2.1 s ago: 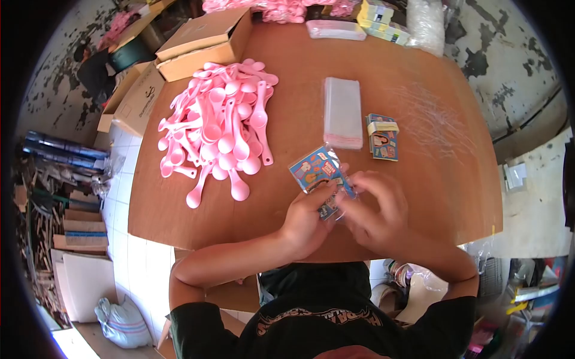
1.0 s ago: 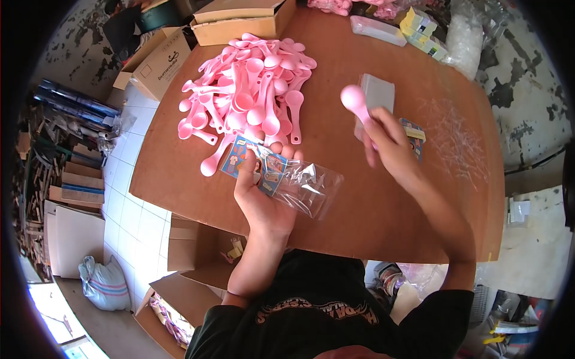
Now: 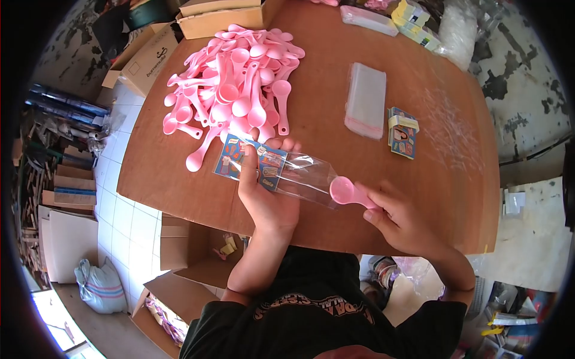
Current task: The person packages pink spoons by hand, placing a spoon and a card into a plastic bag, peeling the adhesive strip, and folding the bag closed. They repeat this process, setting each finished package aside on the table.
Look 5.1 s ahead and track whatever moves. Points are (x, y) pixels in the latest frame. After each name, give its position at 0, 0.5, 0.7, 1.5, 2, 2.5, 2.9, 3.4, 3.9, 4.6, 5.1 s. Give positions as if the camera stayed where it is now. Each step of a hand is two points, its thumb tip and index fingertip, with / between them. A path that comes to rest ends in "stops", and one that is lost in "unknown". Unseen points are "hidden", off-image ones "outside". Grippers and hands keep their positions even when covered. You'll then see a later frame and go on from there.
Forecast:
pink plastic spoon: (358, 195) (341, 184) (346, 186) (378, 129) (362, 195) (369, 208) (364, 200) (358, 191) (365, 177) (350, 191) (346, 192)
clear plastic bag: (280, 172) (325, 179) (330, 180) (375, 130) (370, 197) (374, 206) (387, 206) (367, 182) (368, 173) (355, 187) (352, 188)
blue printed card with yellow back: (251, 162) (292, 167) (302, 169) (365, 139) (359, 222) (362, 234) (370, 234) (360, 214) (366, 197) (351, 209) (347, 209)
thin clear adhesive backing strip: hidden hidden hidden hidden hidden hidden (398, 172) (448, 86) hidden hidden hidden
left hand: (244, 148)/(257, 131) (305, 160)/(307, 144) (309, 160)/(319, 149) (327, 176)/(327, 155) (361, 171)/(362, 152) (359, 175)/(367, 155) (372, 197)/(385, 174) (347, 172)/(348, 151) (351, 161)/(351, 157) (332, 176)/(338, 174) (328, 181)/(335, 177)
right hand: (369, 215)/(362, 185) (376, 194)/(368, 151) (381, 199)/(371, 160) (401, 116)/(398, 113) (379, 166)/(377, 162) (389, 163)/(395, 155) (407, 177)/(413, 173) (460, 89)/(452, 88) (461, 95)/(456, 89) (480, 118)/(480, 112) (468, 119)/(467, 118)

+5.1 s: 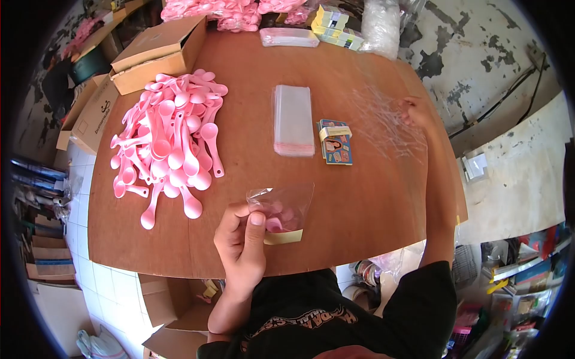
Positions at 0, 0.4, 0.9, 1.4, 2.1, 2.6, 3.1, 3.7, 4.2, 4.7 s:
pink plastic spoon: (276, 222) (280, 217) (287, 215) (279, 195) (294, 177) (288, 181) (287, 175) (283, 176) (256, 287) hidden
clear plastic bag: (282, 216) (286, 211) (294, 209) (285, 197) (303, 190) (292, 195) (293, 194) (289, 195) (246, 297) hidden
blue printed card with yellow back: (283, 237) (288, 231) (294, 229) (286, 218) (301, 201) (290, 207) (291, 202) (287, 202) (249, 305) hidden
left hand: (257, 216)/(264, 210) (258, 208)/(267, 204) (269, 208)/(274, 203) (261, 184)/(271, 181) (301, 180)/(304, 164) (283, 172)/(292, 169) (275, 170)/(285, 161) (265, 171)/(276, 172) (241, 303)/(258, 280) (207, 257)/(208, 256)
right hand: (403, 107)/(401, 105) (415, 98)/(407, 93) (420, 98)/(414, 96) (416, 114)/(411, 107) (316, 161)/(310, 154) (310, 173)/(305, 169) (313, 166)/(307, 162) (313, 175)/(305, 173) (329, 195)/(324, 169) (335, 186)/(329, 168)

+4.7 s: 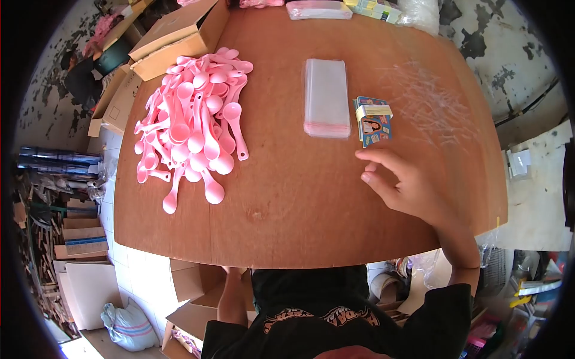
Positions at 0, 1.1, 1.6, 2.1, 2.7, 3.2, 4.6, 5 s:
clear plastic bag: hidden (326, 99) (328, 100) (292, 120) (288, 129) (285, 120) (286, 124) (294, 135)
blue printed card with yellow back: (374, 121) (374, 121) (374, 121) (374, 121) (370, 123) (399, 121) (315, 146) (308, 147)
left hand: (237, 238)/(238, 236) (240, 245)/(238, 237) (316, 156)/(319, 134) (301, 128)/(320, 128) (303, 136)/(309, 121) (301, 131)/(304, 113) (315, 141)/(319, 121) (328, 158)/(335, 143)
right hand: (370, 178)/(364, 156) (335, 116)/(333, 113) (333, 107)/(333, 104) (330, 163)/(329, 159) (381, 150)/(377, 133) (412, 131)/(411, 121) (343, 170)/(353, 166) (338, 172)/(356, 165)

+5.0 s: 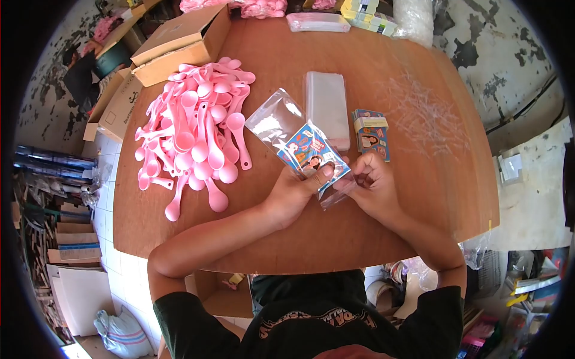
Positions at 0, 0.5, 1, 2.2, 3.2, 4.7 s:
pink plastic spoon: (239, 137) (239, 137) (239, 137) (239, 137) (258, 74) (302, 157)
clear plastic bag: (298, 146) (309, 168) (308, 157) (317, 174) (303, 185) (288, 149)
blue printed card with yellow back: (313, 158) (324, 163) (317, 161) (305, 169) (278, 163) (261, 134)
left hand: (331, 168)/(337, 154) (334, 172)/(343, 161) (322, 159)/(336, 149) (321, 163)/(338, 149) (314, 156)/(323, 154) (278, 120)/(304, 132)
right hand: (340, 182)/(356, 174) (346, 177)/(344, 166) (336, 189)/(332, 185) (344, 187)/(350, 180) (263, 96)/(256, 73) (329, 192)/(317, 158)

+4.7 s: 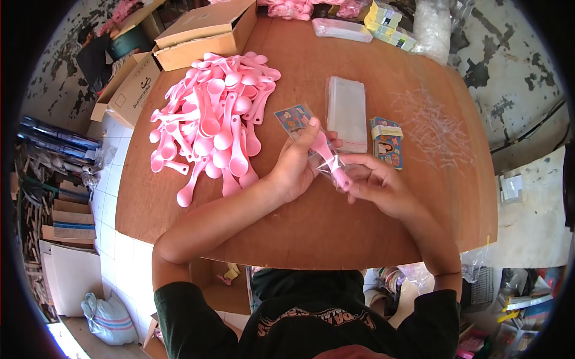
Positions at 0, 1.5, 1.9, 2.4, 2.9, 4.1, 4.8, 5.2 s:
pink plastic spoon: (327, 154) (348, 190) (351, 195) (355, 212) (348, 186) (337, 168) (347, 166) (385, 170)
clear plastic bag: (314, 145) (344, 190) (346, 194) (348, 211) (346, 179) (333, 171) (339, 163) (371, 166)
blue printed card with yellow back: (300, 126) (329, 208) (332, 212) (332, 226) (327, 202) (323, 189) (327, 184) (361, 172)
left hand: (308, 117)/(329, 132) (347, 153)/(355, 145) (354, 161)/(361, 152) (360, 186)/(374, 165) (348, 162)/(362, 145) (332, 140)/(338, 126) (322, 136)/(338, 124) (318, 142)/(332, 121)
right hand: (350, 190)/(341, 157) (375, 144)/(376, 128) (387, 141)/(392, 134) (381, 165)/(385, 165) (391, 134)/(388, 139) (473, 102)/(473, 101) (362, 148)/(359, 143) (408, 149)/(408, 143)

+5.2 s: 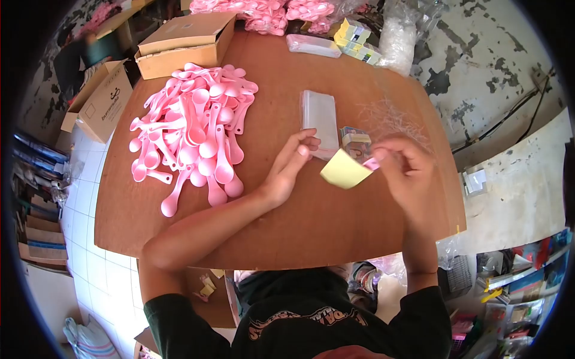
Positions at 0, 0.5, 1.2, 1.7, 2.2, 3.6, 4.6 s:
pink plastic spoon: (365, 167) (341, 169) (334, 167) (333, 167) (333, 163) hidden hidden
clear plastic bag: (353, 164) (329, 174) (323, 183) (322, 185) (321, 179) hidden hidden
blue printed card with yellow back: (345, 170) (327, 186) (321, 189) (319, 189) (319, 183) hidden hidden
clear plastic bag: hidden hidden hidden hidden hidden (339, 126) (326, 126)
left hand: (305, 147)/(312, 129) (336, 184)/(334, 156) (314, 156)/(320, 152) (304, 161)/(316, 159) (313, 154)/(313, 144) (224, 277)/(222, 274) (303, 234)/(314, 221)
right hand: (383, 149)/(383, 144) (351, 160)/(343, 156) (342, 164)/(335, 162) (346, 166)/(336, 165) (337, 178)/(337, 162) (354, 162)/(354, 157) (331, 145)/(330, 144)

